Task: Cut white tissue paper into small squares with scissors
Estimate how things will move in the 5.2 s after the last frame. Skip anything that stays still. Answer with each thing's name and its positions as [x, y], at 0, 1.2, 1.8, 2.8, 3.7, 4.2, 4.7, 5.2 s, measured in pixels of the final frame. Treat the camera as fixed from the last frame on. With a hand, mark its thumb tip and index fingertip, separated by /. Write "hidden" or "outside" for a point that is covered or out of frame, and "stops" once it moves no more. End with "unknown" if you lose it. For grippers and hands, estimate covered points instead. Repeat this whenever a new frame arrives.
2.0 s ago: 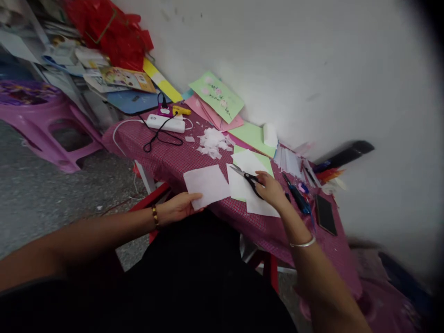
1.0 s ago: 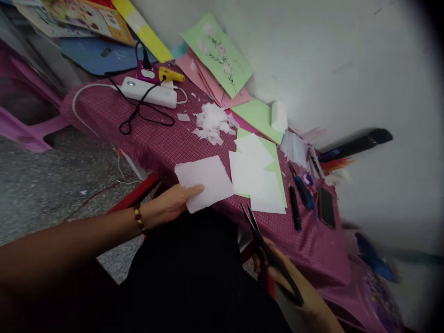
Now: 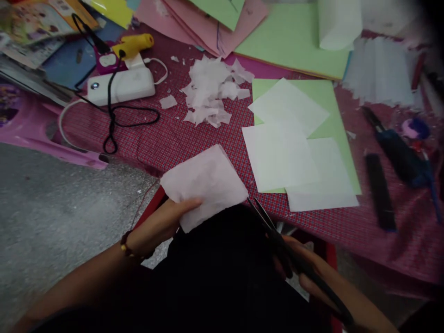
black scissors: [283, 247] [268, 235] [262, 230] [252, 210] [243, 178] [280, 246] [254, 225] [249, 221]
white tissue paper sheet: [205, 186] [209, 193] [215, 203] [212, 203] [202, 190] [198, 182] [202, 185] [201, 186]
left hand: [201, 198]/[201, 181] [206, 201]/[208, 190] [212, 211]/[218, 204] [209, 209]/[217, 202] [198, 199]/[206, 183] [197, 193]/[202, 179] [202, 196]/[204, 181] [201, 195]/[206, 184]
right hand: [298, 276]/[271, 236] [271, 255]/[253, 228] [268, 252]/[249, 230] [249, 222]/[248, 234] [249, 181]/[238, 197] [287, 269]/[270, 242] [255, 245]/[245, 222] [250, 238]/[244, 226]

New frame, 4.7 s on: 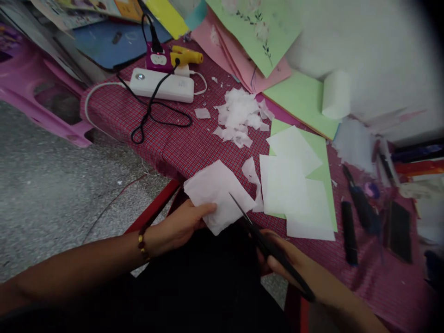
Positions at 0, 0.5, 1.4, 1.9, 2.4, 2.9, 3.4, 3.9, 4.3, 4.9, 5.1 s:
black scissors: [262, 241] [259, 237] [252, 225] [251, 219] [246, 210] [246, 196] [272, 237] [261, 241] [260, 237] [251, 227] [250, 228]
white tissue paper sheet: [218, 195] [217, 196] [220, 205] [218, 201] [216, 205] [217, 190] [216, 182] [220, 189] [219, 187] [223, 199] [222, 200]
left hand: [220, 205]/[218, 191] [219, 204]/[220, 194] [219, 217]/[228, 202] [211, 191]/[217, 190] [211, 194]/[218, 194] [216, 201]/[222, 204] [216, 198]/[219, 198] [223, 207]/[225, 212] [222, 206]/[224, 211] [224, 204]/[227, 216] [225, 207]/[227, 219]
right hand: [265, 259]/[251, 237] [262, 253]/[249, 241] [252, 234]/[250, 244] [256, 230]/[250, 243] [248, 217]/[240, 226] [244, 196]/[245, 215] [299, 273]/[271, 240] [263, 262]/[250, 236] [263, 253]/[252, 238] [253, 241]/[249, 247] [251, 240]/[247, 245]

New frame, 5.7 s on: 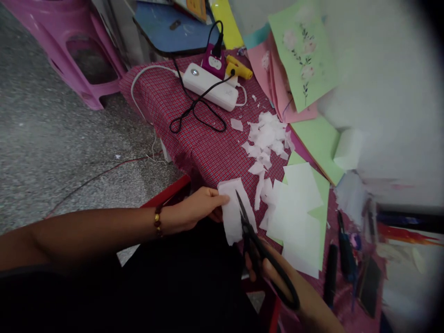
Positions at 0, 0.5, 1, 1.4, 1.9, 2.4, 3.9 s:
black scissors: [255, 244] [251, 231] [257, 232] [258, 225] [276, 189] [274, 172] [265, 185]
white tissue paper sheet: [234, 210] [233, 213] [222, 190] [223, 197] [235, 163] [238, 133] [241, 145]
left hand: [232, 200]/[231, 210] [233, 201]/[233, 212] [229, 195]/[230, 195] [233, 192]/[224, 201] [252, 155]/[243, 160] [246, 136]/[238, 137] [238, 150]/[235, 150]
right hand: [261, 260]/[249, 264] [252, 240]/[243, 245] [273, 254]/[247, 239] [270, 243]/[248, 231] [287, 198]/[262, 196] [292, 183]/[262, 181] [262, 195]/[251, 183]

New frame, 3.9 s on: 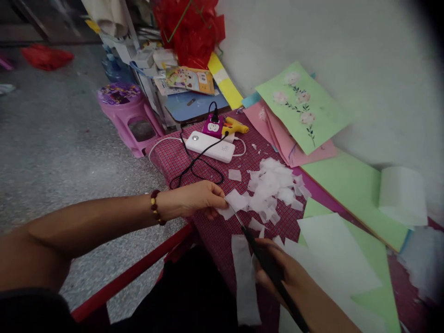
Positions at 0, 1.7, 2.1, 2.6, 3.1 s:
black scissors: [261, 254] [284, 288] [270, 274] [272, 276] [274, 271]
white tissue paper strip: hidden [241, 225] [231, 226] [228, 219] [238, 221]
left hand: [228, 209]/[225, 210] [251, 225]/[238, 230] [243, 226]/[236, 229] [241, 217]/[234, 220] [240, 230]/[235, 233]
right hand: [254, 272]/[246, 248] outside/[268, 283] [279, 301]/[254, 268] [277, 310]/[260, 267] [272, 294]/[260, 261]

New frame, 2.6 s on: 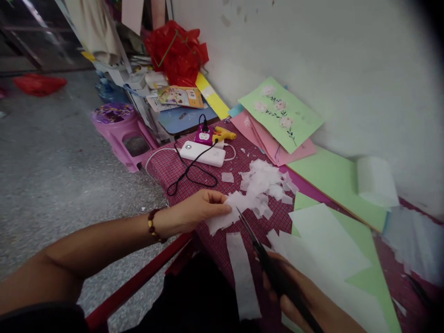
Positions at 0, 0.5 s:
white tissue paper strip: [223, 216] [233, 218]
left hand: [234, 211]/[229, 215] [235, 224]/[231, 228]
right hand: [274, 293]/[257, 258] [269, 279]/[257, 254]

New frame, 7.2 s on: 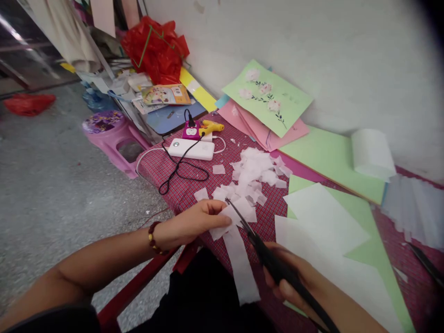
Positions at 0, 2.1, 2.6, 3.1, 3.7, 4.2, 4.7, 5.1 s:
black scissors: [265, 256] hidden [293, 262] [287, 256] [281, 250] [273, 256] [323, 258] [353, 259]
wide white tissue paper strip: [241, 265] [264, 208] [247, 219] [234, 204] [236, 208] [235, 208] [232, 204] [215, 205]
left hand: [234, 224]/[231, 225] [274, 211]/[264, 205] [252, 222]/[252, 219] [240, 206]/[236, 207] [237, 212]/[232, 212] [241, 208]/[233, 211] [232, 209]/[227, 207] [221, 205]/[214, 197]

